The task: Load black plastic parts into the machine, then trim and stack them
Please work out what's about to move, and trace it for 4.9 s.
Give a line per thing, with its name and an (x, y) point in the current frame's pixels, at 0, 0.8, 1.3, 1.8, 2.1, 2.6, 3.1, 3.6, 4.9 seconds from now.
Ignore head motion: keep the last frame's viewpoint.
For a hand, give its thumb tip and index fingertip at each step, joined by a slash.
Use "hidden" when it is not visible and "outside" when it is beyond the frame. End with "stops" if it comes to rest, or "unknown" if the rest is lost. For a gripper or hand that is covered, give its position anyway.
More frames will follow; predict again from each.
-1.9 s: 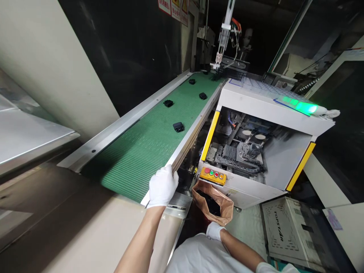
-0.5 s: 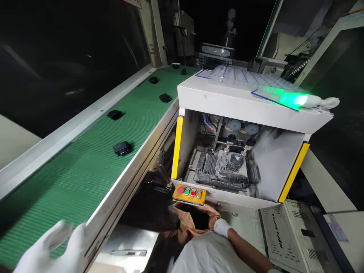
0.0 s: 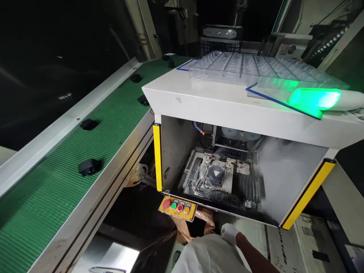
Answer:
black plastic part: hidden (212, 142) (214, 141) (211, 141) (212, 140) (209, 136) outside hidden hidden
black plastic part: hidden (235, 151) (236, 149) (235, 148) (235, 148) (238, 148) (178, 238) outside outside
right hand: (223, 238)/(223, 240) (226, 157)/(227, 154) (225, 156)/(226, 155) (225, 156)/(227, 154) (225, 155)/(227, 153) (232, 155)/(232, 153) (190, 230)/(192, 229) outside outside

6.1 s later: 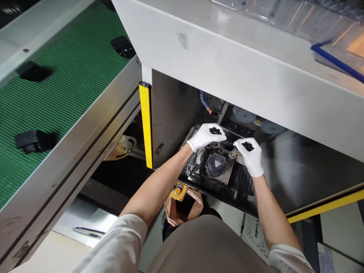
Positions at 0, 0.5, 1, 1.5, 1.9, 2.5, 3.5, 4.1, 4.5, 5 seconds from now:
black plastic part: (215, 130) (216, 132) (216, 133) (217, 135) (202, 143) hidden hidden hidden hidden hidden
black plastic part: (247, 146) hidden hidden hidden (214, 131) hidden hidden hidden hidden hidden
black air blow gun: hidden hidden hidden hidden hidden hidden hidden hidden (136, 228) outside
left hand: (228, 138)/(223, 136) (230, 130)/(223, 134) (232, 126)/(225, 133) (225, 126)/(223, 133) (188, 126)/(197, 131) (163, 227)/(170, 229) outside outside outside outside
right hand: (235, 143)/(238, 143) (223, 136)/(231, 144) (223, 135)/(230, 142) (225, 133)/(229, 137) (221, 128)/(223, 124) (208, 124)/(208, 130) (163, 198)/(166, 179) unknown

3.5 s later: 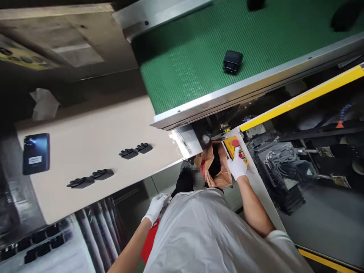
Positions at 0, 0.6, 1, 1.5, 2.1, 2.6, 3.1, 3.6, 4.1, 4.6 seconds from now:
black plastic part: (81, 182) (76, 184) (72, 204) (113, 236) (132, 241) (103, 271) outside outside outside outside
black plastic part: (103, 174) (103, 174) (103, 174) (103, 174) (103, 174) (103, 174) (103, 174) (103, 174) (103, 174) (111, 201)
black air blow gun: hidden hidden (194, 161) (189, 217) (176, 218) (163, 213) (131, 196) (149, 189) (149, 200) (169, 196)
left hand: (172, 193)/(171, 197) (91, 186)/(81, 181) (86, 200)/(79, 206) (114, 234)/(126, 223) (138, 237)/(136, 235) outside/(115, 256) outside outside (83, 188)/(71, 171) (117, 203)/(117, 195)

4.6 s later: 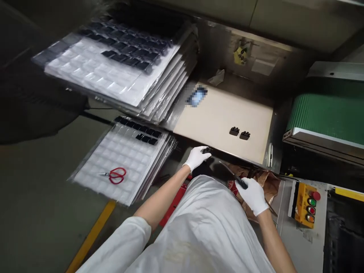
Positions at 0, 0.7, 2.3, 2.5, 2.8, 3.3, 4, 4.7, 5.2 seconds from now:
black plastic part: (206, 151) (192, 176) hidden hidden (132, 135) (132, 135) (132, 135) hidden hidden
black plastic part: (234, 131) (234, 131) (234, 131) (234, 131) (234, 131) (234, 131) (243, 136) (240, 136) (237, 136)
black plastic part: (245, 136) (245, 136) (245, 136) (245, 136) (245, 136) (245, 136) (246, 137) (242, 145) (242, 145)
black plastic part: outside outside outside outside outside outside outside outside (357, 156)
black air blow gun: (241, 182) (228, 191) (205, 169) (214, 169) (257, 181) (255, 171) hidden hidden hidden
left hand: (210, 155)/(210, 150) (190, 183)/(197, 170) unknown
right hand: (237, 182)/(239, 186) (225, 194)/(230, 200) (198, 171)/(203, 168) (210, 168)/(215, 164) (254, 177)/(259, 178) (254, 174)/(257, 170) (254, 204)/(251, 201) outside (361, 144)/outside

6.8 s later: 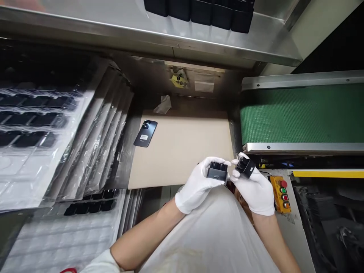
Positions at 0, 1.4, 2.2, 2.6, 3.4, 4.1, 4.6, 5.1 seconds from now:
black plastic part: (246, 167) (255, 178) (245, 170) (252, 177) (251, 183) (242, 177) (241, 177) (241, 180)
black plastic part: (217, 171) (237, 168) (234, 165) (231, 167) (231, 172) (233, 171) (231, 172) (230, 173)
left hand: (230, 183)/(224, 164) (249, 178)/(242, 160) (241, 174)/(243, 150) (237, 174)/(238, 150) (238, 179)/(233, 149) (232, 170)/(236, 151) (226, 170)/(237, 151) (226, 172)/(236, 153)
right hand: (250, 172)/(244, 156) (250, 174)/(255, 163) (241, 173)/(249, 154) (244, 172)/(255, 159) (245, 176)/(260, 162) (244, 171)/(247, 156) (246, 175)/(244, 160) (245, 179)/(244, 162)

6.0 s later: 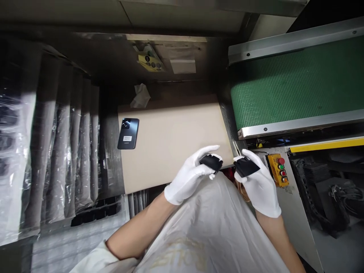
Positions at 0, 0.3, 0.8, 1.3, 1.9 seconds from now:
black plastic part: (246, 166) (232, 167) (228, 161) (224, 163) (227, 164)
black plastic part: (212, 162) (212, 166) (203, 167) (203, 164) (209, 165)
left hand: (214, 172)/(219, 149) (210, 171)/(220, 161) (205, 157)/(215, 159) (205, 150)/(212, 158) (211, 148)/(218, 162)
right hand: (245, 168)/(243, 151) (234, 167)/(229, 165) (235, 157)/(223, 155) (232, 160)/(221, 155) (231, 159)/(223, 157)

